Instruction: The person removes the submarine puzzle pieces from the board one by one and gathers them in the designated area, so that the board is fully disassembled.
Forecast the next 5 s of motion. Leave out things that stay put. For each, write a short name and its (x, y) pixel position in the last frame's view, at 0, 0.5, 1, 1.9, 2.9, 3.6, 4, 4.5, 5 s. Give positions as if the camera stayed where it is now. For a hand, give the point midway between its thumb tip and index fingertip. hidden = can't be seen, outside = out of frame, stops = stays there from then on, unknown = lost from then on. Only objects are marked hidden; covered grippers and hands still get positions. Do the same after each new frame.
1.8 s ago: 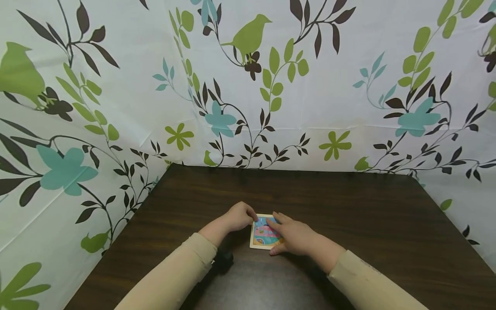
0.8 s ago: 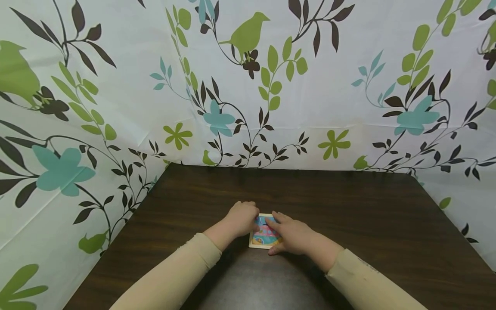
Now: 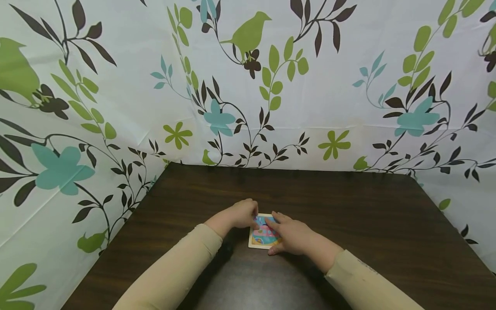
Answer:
blue corner puzzle piece with pink mark: (258, 220) (258, 220) (258, 219) (245, 209) (197, 201) stops
left hand: (256, 225) (256, 224) (254, 219) (239, 205) (189, 199) (193, 196) (233, 203) (260, 223) (261, 225)

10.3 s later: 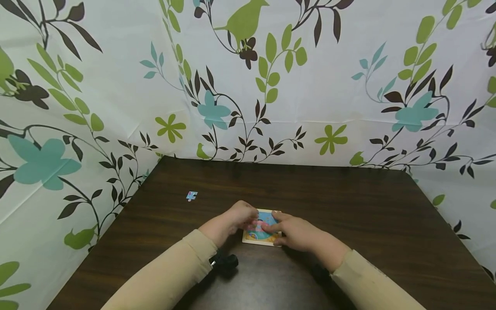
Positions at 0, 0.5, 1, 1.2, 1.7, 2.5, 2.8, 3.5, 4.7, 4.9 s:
blue edge puzzle piece with two tabs: (263, 216) (263, 216) (263, 214) (263, 213) (261, 211) (210, 195) (209, 196) hidden (209, 197) (209, 197)
left hand: (256, 218) (256, 219) (258, 215) (258, 214) (254, 210) (201, 195) (199, 197) (220, 195) (265, 217) (266, 217)

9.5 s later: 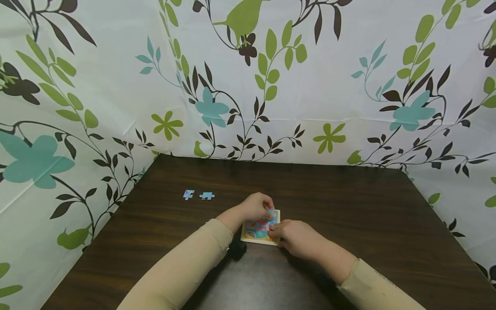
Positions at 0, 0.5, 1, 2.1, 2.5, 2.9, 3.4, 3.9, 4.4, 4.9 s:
light blue corner puzzle piece: (273, 214) (273, 214) (271, 208) (225, 196) stops
left hand: (272, 218) (272, 219) (272, 209) (220, 193) (223, 193) (245, 217) (246, 227) (247, 225) stops
right hand: (273, 243) (273, 243) (272, 242) (272, 242) (273, 243) (271, 242) (270, 246) (260, 242) (257, 246) (257, 246)

